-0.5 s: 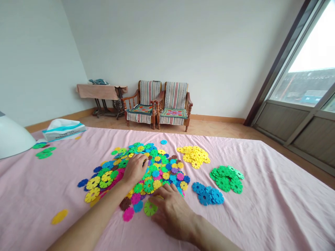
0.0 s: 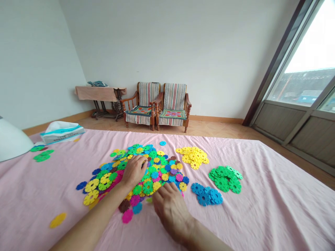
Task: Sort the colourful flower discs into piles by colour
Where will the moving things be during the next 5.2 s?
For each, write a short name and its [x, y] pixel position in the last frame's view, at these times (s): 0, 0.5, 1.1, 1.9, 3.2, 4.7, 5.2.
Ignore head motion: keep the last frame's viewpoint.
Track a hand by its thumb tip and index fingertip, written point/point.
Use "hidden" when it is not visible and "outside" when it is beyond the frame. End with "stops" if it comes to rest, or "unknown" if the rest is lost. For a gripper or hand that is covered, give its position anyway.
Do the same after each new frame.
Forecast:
lime green flower disc: [150, 200] [170, 182] [163, 169] [155, 140] stops
left hand: [148, 161]/[149, 163] [173, 190]/[176, 175] [164, 174]/[168, 165] [156, 141]/[155, 138] [136, 161]/[137, 157] [153, 172]/[160, 167] [163, 179]/[168, 169]
right hand: [157, 197]/[156, 203] [177, 178]/[176, 185] [193, 175]/[190, 178] [208, 177]/[203, 177] [207, 180]/[202, 179] stops

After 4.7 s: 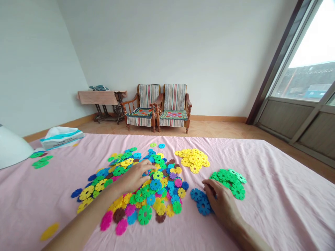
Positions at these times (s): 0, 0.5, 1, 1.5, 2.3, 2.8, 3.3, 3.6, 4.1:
lime green flower disc: [158, 175] [163, 177] [164, 177] [148, 146] [153, 145] stops
left hand: [150, 177]/[157, 172] [160, 184]/[166, 174] [163, 186]/[165, 175] [148, 150]/[147, 147] [149, 146]/[148, 145] [118, 157]/[114, 160] [128, 158]/[126, 155] [134, 163]/[135, 158] [150, 170]/[159, 161]
right hand: [207, 185]/[202, 185] [206, 185]/[201, 185] [205, 187]/[201, 186] [204, 187]/[201, 186] [204, 188]/[200, 187] [204, 188]/[201, 187] [203, 191]/[200, 190] [201, 190]/[200, 189] [203, 189]/[201, 188]

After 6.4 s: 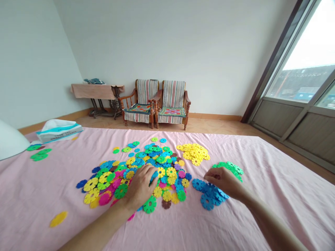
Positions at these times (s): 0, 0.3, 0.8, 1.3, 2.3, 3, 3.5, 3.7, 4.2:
left hand: [157, 176]/[160, 173] [156, 176]/[159, 172] [155, 176]/[159, 172] [155, 176]/[160, 172] [154, 173]/[158, 167] [141, 164]/[142, 162] [143, 165]/[144, 163] stops
right hand: [206, 179]/[207, 185] [186, 173]/[181, 174] [171, 177]/[170, 181] [169, 179]/[166, 181] [177, 167]/[172, 166] [170, 165]/[168, 171] unknown

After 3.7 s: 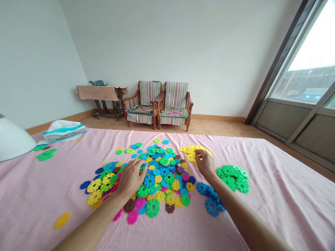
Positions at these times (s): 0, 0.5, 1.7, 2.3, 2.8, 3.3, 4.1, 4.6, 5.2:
lime green flower disc: hidden hidden hidden [164, 171] [163, 179] [154, 149] [157, 139] stops
left hand: [146, 167]/[147, 165] [146, 167]/[147, 165] [147, 167]/[147, 165] [160, 176]/[162, 165] [164, 184]/[167, 171] [156, 155]/[154, 148] [156, 142]/[156, 137] [158, 138]/[157, 136] [156, 143]/[158, 136]
right hand: [197, 155]/[194, 153] [165, 166]/[169, 160] [162, 168]/[166, 161] [169, 171]/[170, 174] [167, 178]/[167, 179] [216, 177]/[212, 176] [218, 178]/[214, 177] [219, 177]/[212, 179] [216, 178]/[212, 180]

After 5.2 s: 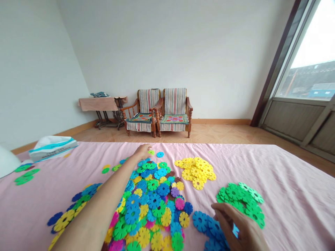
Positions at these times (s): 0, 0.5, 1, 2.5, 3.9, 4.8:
green flower disc: hidden hidden hidden [153, 185] [151, 187] [239, 187]
left hand: [151, 156]/[152, 148] [152, 171]/[154, 165] [149, 176]/[145, 185] [135, 190]/[136, 187] stops
right hand: [218, 213]/[212, 213] [216, 212]/[212, 213] [218, 213]/[212, 212] [233, 195]/[232, 203] [148, 194]/[152, 188] [246, 179]/[242, 175]

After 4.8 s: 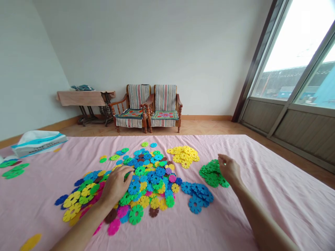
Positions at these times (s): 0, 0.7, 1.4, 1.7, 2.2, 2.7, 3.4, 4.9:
green flower disc: hidden hidden hidden [152, 183] [152, 184] [167, 166] hidden hidden
left hand: [133, 172]/[135, 171] [133, 173]/[135, 172] [142, 179]/[148, 174] [143, 179]/[149, 175] [141, 178]/[146, 177] stops
right hand: [220, 158]/[217, 156] [203, 167]/[203, 166] [165, 184]/[161, 180] [150, 193]/[148, 178] [156, 185]/[151, 179] [171, 168]/[167, 167] [207, 151]/[205, 149] [194, 158]/[190, 155]

